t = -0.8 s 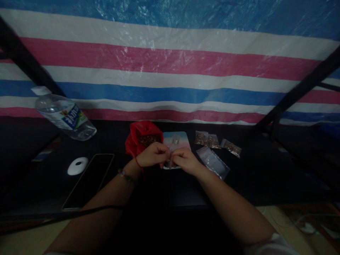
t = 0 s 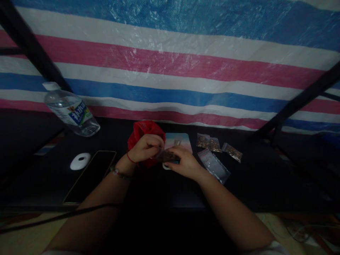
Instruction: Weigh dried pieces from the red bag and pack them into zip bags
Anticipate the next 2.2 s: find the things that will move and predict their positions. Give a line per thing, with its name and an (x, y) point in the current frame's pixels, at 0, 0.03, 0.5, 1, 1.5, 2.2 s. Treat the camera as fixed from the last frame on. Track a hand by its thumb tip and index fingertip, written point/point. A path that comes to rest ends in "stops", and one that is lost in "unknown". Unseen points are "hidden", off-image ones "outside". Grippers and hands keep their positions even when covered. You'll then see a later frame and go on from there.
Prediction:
small clear zip bag of dried pieces: (168, 155) (168, 156) (170, 138) (154, 126) (157, 129) (156, 125)
left hand: (162, 149)/(154, 157) (162, 147)/(154, 155) (159, 133)/(159, 134) (139, 126)/(143, 126) (162, 138)/(154, 117) (158, 136)/(148, 114)
right hand: (167, 164)/(165, 153) (166, 164)/(165, 156) (170, 145)/(170, 140) (162, 128)/(160, 126) (159, 128)/(156, 133) (163, 122)/(159, 124)

